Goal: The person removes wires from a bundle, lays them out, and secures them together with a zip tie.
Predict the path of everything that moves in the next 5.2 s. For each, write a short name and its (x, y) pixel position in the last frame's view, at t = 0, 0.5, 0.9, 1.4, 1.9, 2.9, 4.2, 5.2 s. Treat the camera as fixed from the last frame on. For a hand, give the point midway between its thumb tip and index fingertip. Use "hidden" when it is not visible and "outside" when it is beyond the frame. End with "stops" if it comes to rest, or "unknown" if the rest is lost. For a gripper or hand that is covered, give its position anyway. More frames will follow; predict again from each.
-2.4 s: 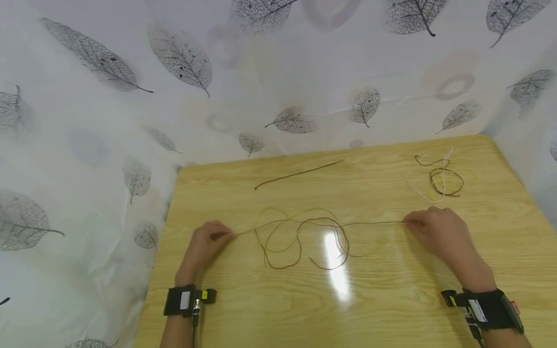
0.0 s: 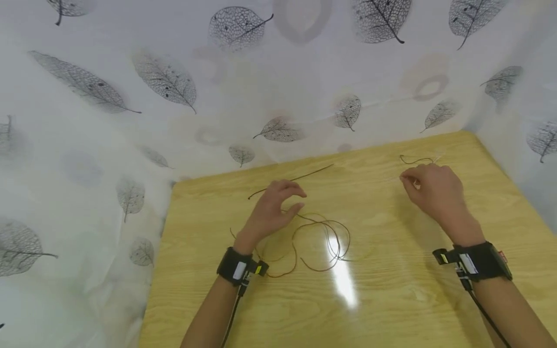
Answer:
white wire: (402, 178) (362, 196) (357, 191) (348, 185) (343, 182) (327, 186) (300, 231) (318, 236)
thin yellow wire: (412, 170) (412, 170) (412, 170) (412, 170) (412, 170) (412, 170) (412, 170) (408, 189)
dark brown wire: (418, 161) (418, 161) (418, 161) (389, 184) (400, 177) stops
left hand: (304, 201) (349, 199) (335, 195) (305, 195) (283, 195) (246, 209) (244, 242) (251, 220)
right hand: (402, 179) (365, 194) (377, 191) (396, 179) (411, 169) (420, 171) (374, 239) (406, 197)

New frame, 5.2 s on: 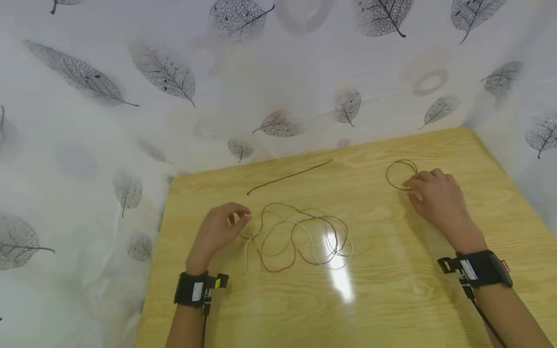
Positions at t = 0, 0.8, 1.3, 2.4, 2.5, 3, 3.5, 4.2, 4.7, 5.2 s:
thin yellow wire: (413, 181) (385, 180) (391, 172) (414, 146) (419, 146) (386, 156) (360, 161) (306, 215) (303, 219) (299, 213)
dark brown wire: (402, 174) (379, 190) (377, 193) (342, 172) stops
left hand: (250, 216) (360, 180) (384, 174) (357, 148) (356, 147) (312, 154) (269, 168) (218, 224) (228, 230) (231, 230)
right hand: (406, 192) (399, 171) (394, 167) (476, 145) (484, 145) (469, 156) (457, 159) (395, 211) (378, 229) (376, 224)

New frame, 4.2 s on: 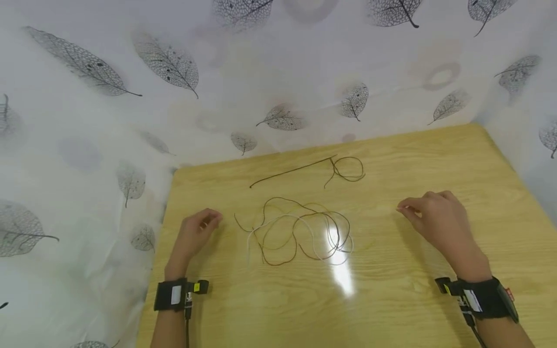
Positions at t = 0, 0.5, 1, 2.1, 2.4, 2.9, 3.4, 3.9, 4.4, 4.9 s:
dark brown wire: (346, 169) (346, 169) (346, 169) (332, 174) (335, 175) (340, 168) (318, 176) (307, 193) (303, 206) (312, 203)
left hand: (220, 218) (230, 224) (233, 224) (332, 178) (333, 173) (301, 178) (249, 193) (220, 210) (218, 221) (230, 231)
right hand: (401, 210) (382, 228) (380, 223) (334, 173) (337, 169) (352, 165) (365, 168) (374, 183) (381, 203) (373, 217)

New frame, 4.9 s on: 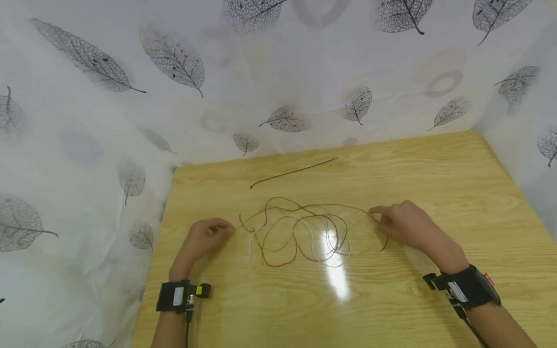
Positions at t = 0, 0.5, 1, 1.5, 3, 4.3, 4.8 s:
black zip tie: (293, 171) (293, 171) (293, 171) (297, 171) (290, 206) (284, 223) (295, 229)
left hand: (230, 231) (235, 235) (245, 221) (257, 196) (255, 217) (258, 239) (266, 252)
right hand: (374, 220) (368, 226) (367, 220) (360, 217) (326, 204) (335, 203) (341, 202)

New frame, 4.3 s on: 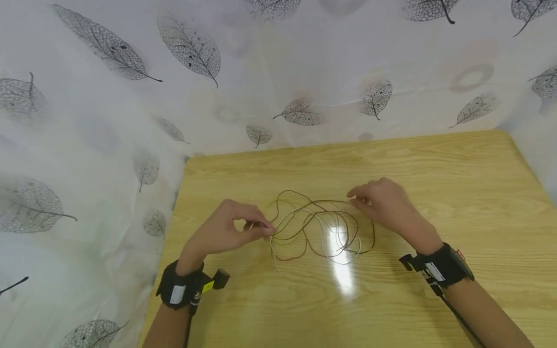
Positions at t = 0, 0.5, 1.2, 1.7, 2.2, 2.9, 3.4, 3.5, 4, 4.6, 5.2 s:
black zip tie: (306, 221) (308, 227) (313, 225) (313, 226) (314, 227) (316, 219) stops
left hand: (271, 233) (278, 247) (302, 244) (299, 236) (303, 227) (306, 220) (306, 219) (306, 219) (305, 217) (305, 220) (309, 213)
right hand: (349, 200) (355, 199) (352, 196) (342, 198) (332, 201) (325, 191) (325, 189) (326, 191) (328, 188) (330, 185) (322, 182)

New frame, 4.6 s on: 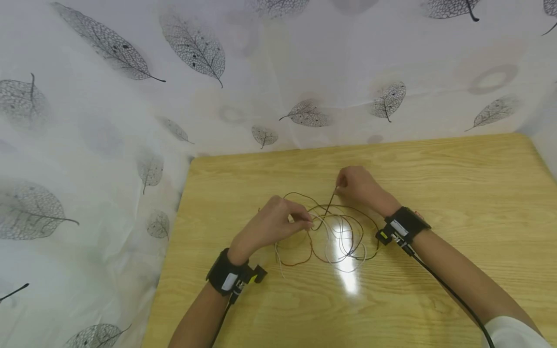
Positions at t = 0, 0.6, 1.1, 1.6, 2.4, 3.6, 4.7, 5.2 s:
left hand: (312, 227) (315, 220) (319, 207) (317, 200) (318, 206) (320, 197) (322, 192) (321, 192)
right hand: (337, 189) (329, 186) (326, 189) stops

